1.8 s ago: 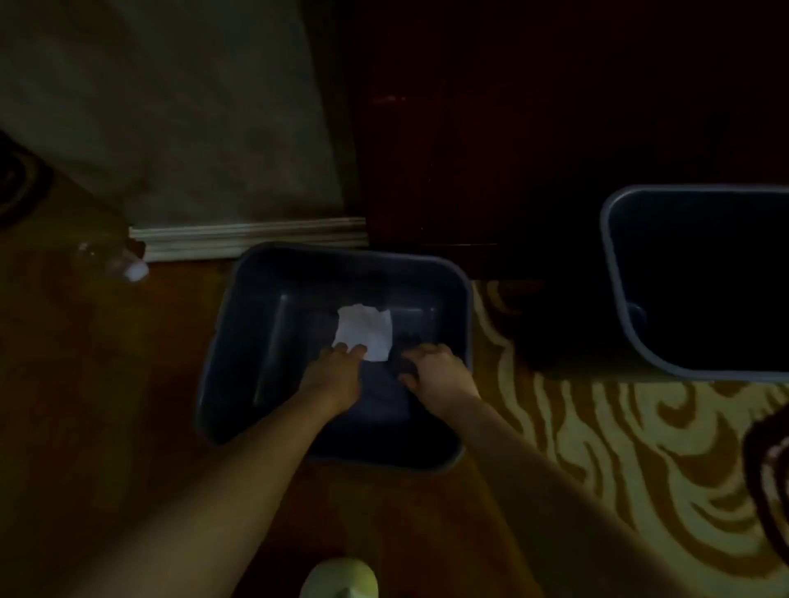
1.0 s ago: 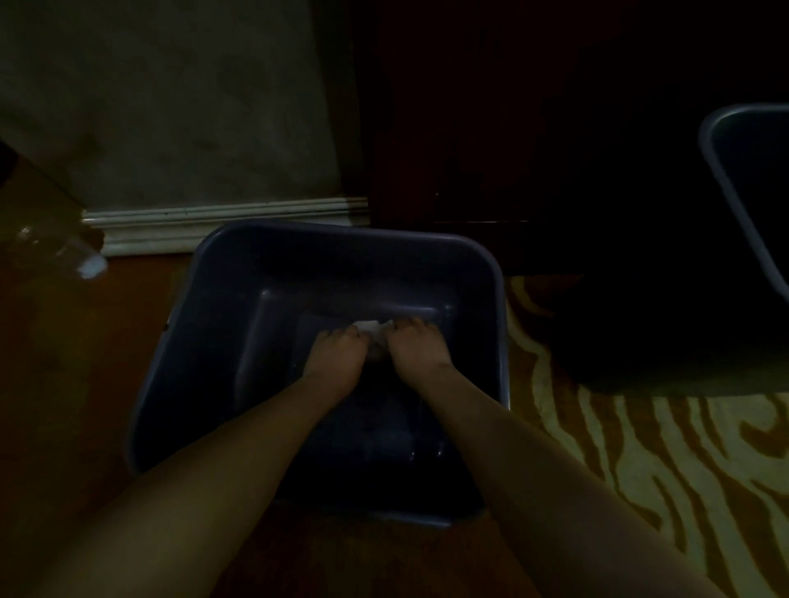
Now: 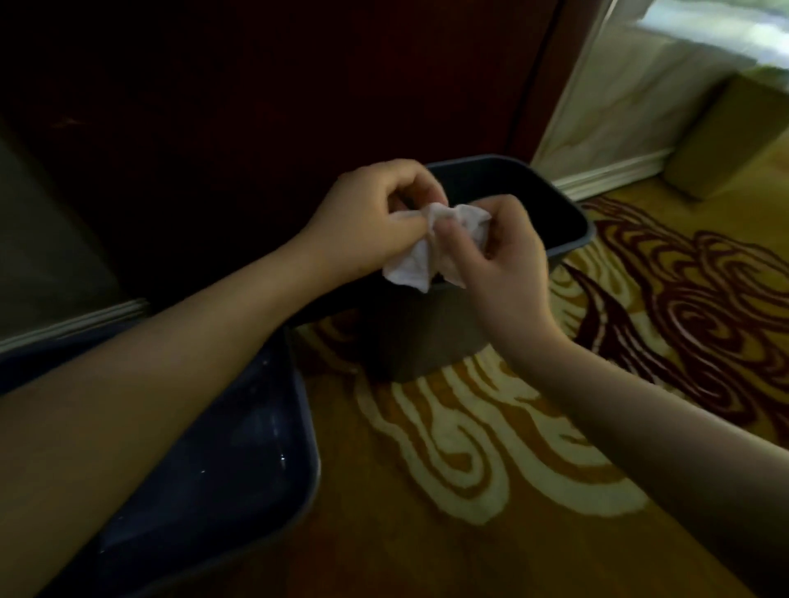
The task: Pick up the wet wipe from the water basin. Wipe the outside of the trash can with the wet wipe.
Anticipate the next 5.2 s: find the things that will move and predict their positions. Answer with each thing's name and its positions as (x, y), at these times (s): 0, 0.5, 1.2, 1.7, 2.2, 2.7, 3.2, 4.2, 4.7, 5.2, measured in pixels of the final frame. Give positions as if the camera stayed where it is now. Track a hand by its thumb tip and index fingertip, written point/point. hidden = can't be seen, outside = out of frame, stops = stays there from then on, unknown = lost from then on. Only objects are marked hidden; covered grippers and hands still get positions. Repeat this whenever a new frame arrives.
white wet wipe: (434, 244) (559, 339) (610, 240) (504, 233) (529, 341) (553, 337) (401, 290) (402, 351) (563, 406) (598, 382)
gray plastic trash can: (462, 290) (441, 270) (476, 307) (474, 337) (457, 334) (442, 351) (454, 349) stops
left hand: (445, 210)/(448, 200) (527, 273)/(521, 268) (507, 217)/(512, 214) (475, 255)/(490, 255) (425, 261)/(431, 257) (391, 285)/(400, 282) (368, 253)/(395, 288) (387, 289)/(398, 298) (388, 283)/(396, 288) (416, 241)/(415, 249)
right hand: (444, 212)/(456, 214) (574, 311)/(570, 311) (642, 234)/(613, 236) (502, 247)/(516, 212) (524, 360)/(538, 325) (563, 341)/(558, 355) (394, 307)/(390, 290) (393, 384)/(393, 339) (565, 424)/(575, 394) (603, 400)/(605, 377)

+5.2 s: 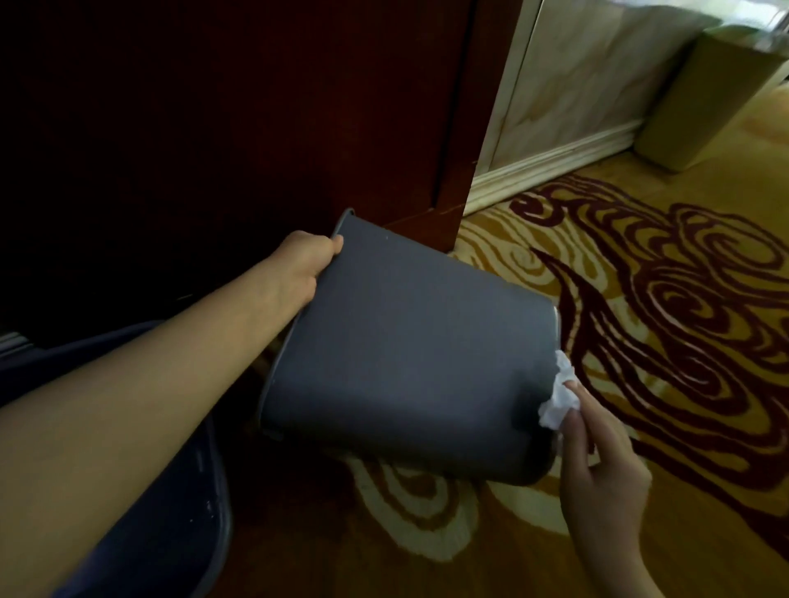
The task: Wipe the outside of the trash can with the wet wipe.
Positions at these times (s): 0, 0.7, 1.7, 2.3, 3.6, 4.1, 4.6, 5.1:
white wet wipe: (560, 393) (400, 268) (543, 309) (434, 293) (443, 274) (562, 332) (476, 303) (470, 365)
gray plastic trash can: (413, 355) (445, 343) (447, 366) (459, 344) (473, 349) (470, 385) (479, 337) (437, 360)
left hand: (346, 237)/(349, 246) (330, 296)/(341, 283) (333, 239)/(347, 249) (357, 232)/(371, 239) (289, 219)/(366, 265) (360, 274)/(365, 282) (357, 289)/(363, 285) (333, 349)/(355, 345)
right hand: (568, 413)/(571, 384) (405, 291)/(406, 253) (553, 318)/(555, 290) (455, 307)/(440, 262) (450, 287)/(446, 245) (569, 356)/(579, 314) (492, 327)/(492, 276) (469, 388)/(469, 343)

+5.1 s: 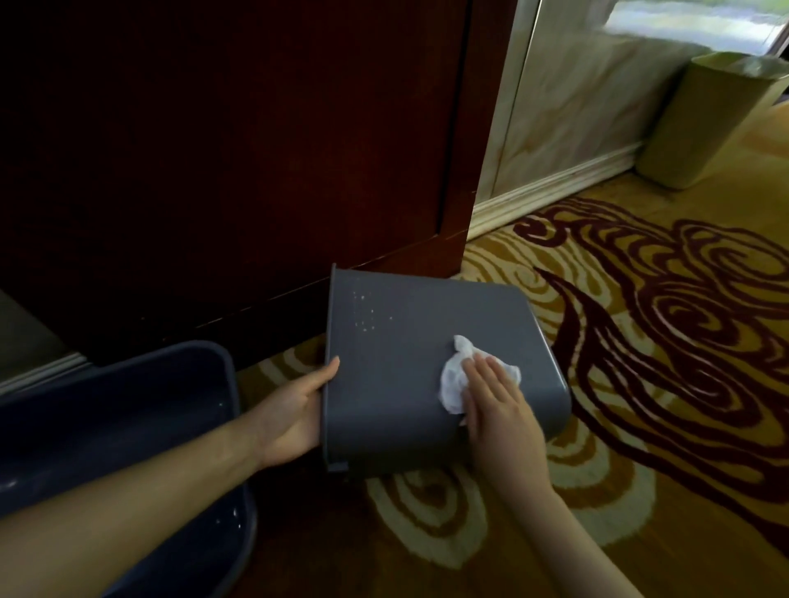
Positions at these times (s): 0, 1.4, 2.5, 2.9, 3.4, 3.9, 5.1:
white wet wipe: (469, 375) (347, 289) (499, 316) (375, 310) (457, 303) (464, 323) (358, 364)
gray plastic trash can: (438, 370) (438, 365) (430, 370) (449, 382) (447, 411) (461, 424) (447, 352)
left hand: (345, 361)/(364, 358) (324, 309)/(343, 314) (345, 265)/(351, 273) (339, 277)/(359, 280) (332, 306)/(350, 305) (350, 290)/(373, 297) (336, 262)/(370, 271)
right hand: (468, 397)/(467, 355) (360, 296)/(350, 265) (504, 331)/(497, 299) (387, 333)/(369, 291) (465, 301)/(461, 284) (472, 335)/(466, 298) (355, 413)/(338, 356)

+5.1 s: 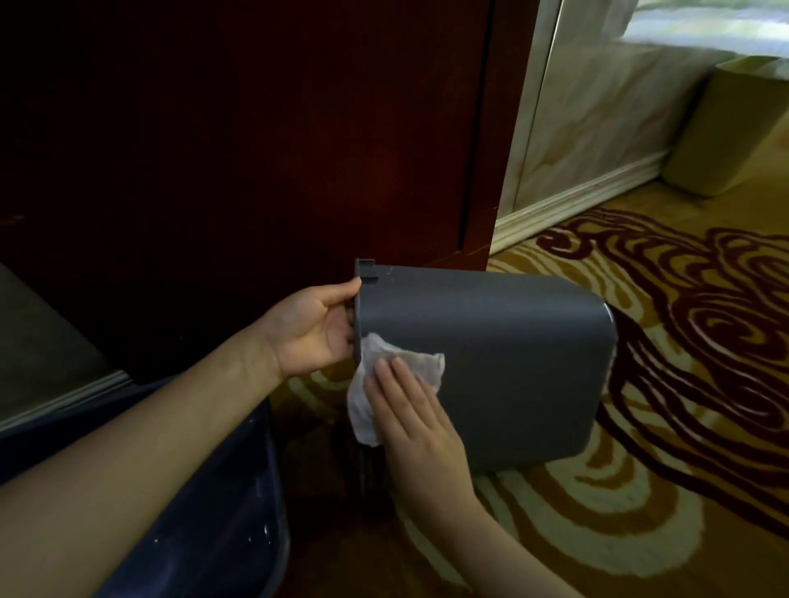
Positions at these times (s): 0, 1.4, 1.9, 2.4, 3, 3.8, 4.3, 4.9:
white wet wipe: (387, 382) (593, 359) (449, 311) (497, 365) (389, 354) (408, 304) (541, 314) (545, 335)
gray plastic trash can: (476, 370) (467, 378) (476, 394) (487, 376) (488, 369) (491, 370) (490, 377) (489, 362)
left hand: (364, 283)/(397, 291) (366, 279)/(392, 285) (358, 277)/(385, 295) (379, 306)/(397, 297) (378, 303)/(403, 302) (366, 304)/(395, 303) (379, 276)/(399, 290) (387, 290)/(402, 292)
right hand: (384, 432)/(368, 374) (601, 379)/(603, 358) (467, 337)/(455, 306) (500, 351)/(497, 339) (400, 383)/(396, 371) (409, 313)/(408, 303) (545, 323)/(543, 319) (551, 334)/(549, 320)

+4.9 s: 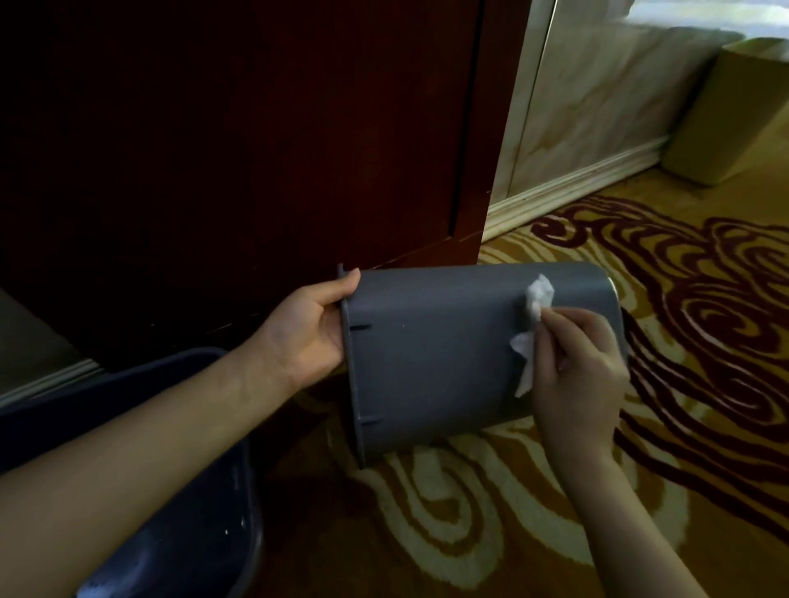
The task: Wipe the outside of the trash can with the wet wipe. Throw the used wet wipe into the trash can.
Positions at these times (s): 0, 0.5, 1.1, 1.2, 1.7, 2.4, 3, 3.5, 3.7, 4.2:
white wet wipe: (534, 325) (386, 314) (622, 333) (625, 337) (627, 440) (616, 479) (582, 378) (375, 234) (361, 252) (366, 310)
gray plastic trash can: (475, 354) (480, 378) (467, 387) (465, 386) (461, 388) (447, 358) (386, 305) (389, 321) stops
left hand: (366, 275)/(381, 278) (358, 297)/(404, 310) (379, 298)/(394, 308) (380, 299)/(395, 312) (382, 324)/(389, 332) (388, 310)/(401, 311) (371, 317)/(373, 320) (374, 291)/(377, 243) (357, 255)/(357, 242) (337, 291)/(347, 298)
right hand: (540, 325)/(539, 310) (396, 361)/(395, 317) (634, 337)/(631, 318) (641, 335)/(636, 318) (639, 441)/(635, 429) (627, 474)/(620, 460) (605, 371)/(581, 374) (382, 218)/(381, 218) (365, 239)/(371, 246) (397, 309)/(398, 293)

